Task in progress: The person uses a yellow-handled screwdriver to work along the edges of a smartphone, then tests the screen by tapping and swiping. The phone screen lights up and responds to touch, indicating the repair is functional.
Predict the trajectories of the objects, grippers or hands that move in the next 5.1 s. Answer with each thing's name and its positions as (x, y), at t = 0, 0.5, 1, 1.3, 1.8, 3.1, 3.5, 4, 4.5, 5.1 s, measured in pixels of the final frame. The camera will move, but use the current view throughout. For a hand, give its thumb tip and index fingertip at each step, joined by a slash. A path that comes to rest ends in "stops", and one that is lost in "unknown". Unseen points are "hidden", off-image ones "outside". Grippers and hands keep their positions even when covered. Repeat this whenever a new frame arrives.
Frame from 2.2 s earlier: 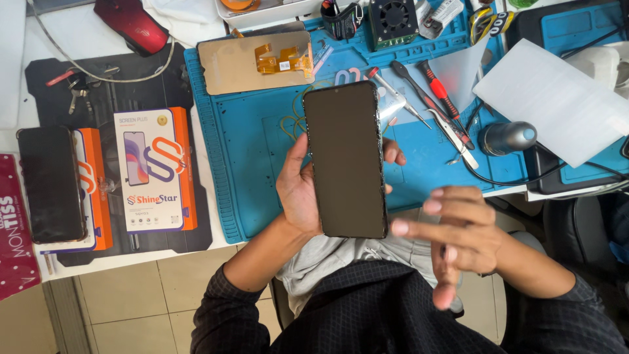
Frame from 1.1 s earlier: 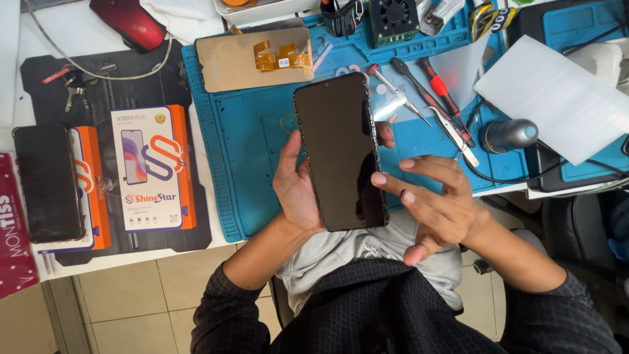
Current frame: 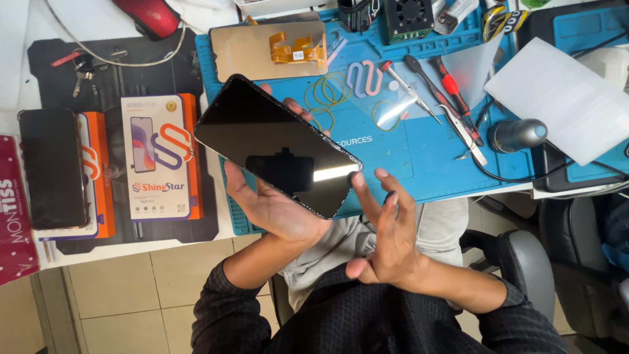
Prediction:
black smartphone with greenish frame: (278, 147) (280, 145) (278, 144) (279, 143) (280, 142) (300, 136) (295, 133) (345, 128) (371, 140) (376, 144)
left hand: (221, 160)/(268, 98) (222, 149)/(271, 90) (217, 153)/(265, 92) (220, 152)/(268, 92) (223, 150)/(275, 92) (246, 134)/(303, 98) (239, 133)/(299, 95) (303, 111)/(360, 114) (339, 123)/(397, 129) (345, 126)/(399, 133)
right hand: (346, 272)/(391, 193) (359, 271)/(399, 197) (344, 287)/(373, 209) (362, 235)/(401, 173) (365, 230)/(405, 171) (340, 272)/(371, 201) (351, 246)/(393, 185) (383, 270)/(415, 202) (365, 283)/(367, 229) (371, 277)/(373, 209)

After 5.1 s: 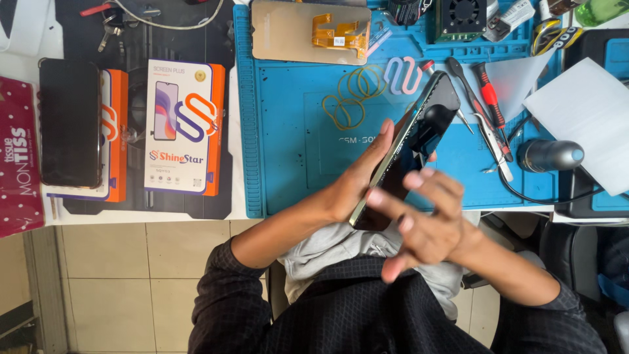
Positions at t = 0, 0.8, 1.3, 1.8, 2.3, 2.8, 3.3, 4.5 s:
black smartphone with greenish frame: (407, 148) (406, 156) (422, 174) (487, 209) (497, 250) (505, 242) (497, 244) (483, 214)
left hand: (379, 124)/(432, 139) (385, 131)/(432, 141) (412, 151)/(445, 143) (480, 174)/(506, 210) (502, 217)/(523, 253) (516, 207)/(532, 251) (508, 213)/(521, 250) (484, 179)/(514, 212)
right hand: (385, 282)/(405, 214) (378, 292)/(393, 217) (423, 244)/(482, 190) (450, 316)/(504, 256) (550, 309)/outside (450, 340)/(510, 296) (550, 293)/outside (487, 293)/(556, 249)

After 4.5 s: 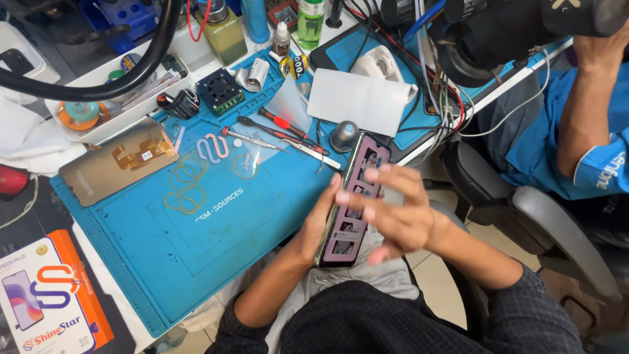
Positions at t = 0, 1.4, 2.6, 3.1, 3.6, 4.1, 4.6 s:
black smartphone with greenish frame: (353, 201) (350, 203) (357, 208) (367, 201) (367, 195) (341, 176) (332, 178)
left hand: (332, 178)/(371, 183) (332, 183)/(372, 190) (336, 189)/(378, 194) (342, 186)/(385, 186) (333, 188)/(374, 169) (293, 178)/(358, 153) (280, 181)/(352, 154)
right hand: (367, 262)/(364, 203) (358, 253)/(356, 200) (376, 207)/(397, 151) (376, 272)/(373, 217) (381, 254)/(369, 201) (420, 208)/(439, 143) (439, 206)/(467, 146)

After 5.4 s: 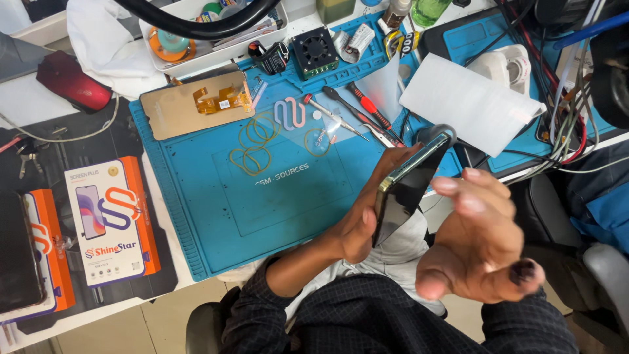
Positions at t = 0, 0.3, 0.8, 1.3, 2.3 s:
black smartphone with greenish frame: (405, 192) (402, 191) (406, 192) (398, 190) (386, 189)
left hand: (366, 211)/(418, 152) (366, 212)/(409, 152) (370, 212)/(409, 147) (359, 190)/(402, 147) (325, 159)/(403, 155)
right hand: (425, 292)/(539, 273) (399, 297)/(533, 288) (414, 320)/(552, 312) (431, 298)/(561, 292) (392, 337)/(454, 319)

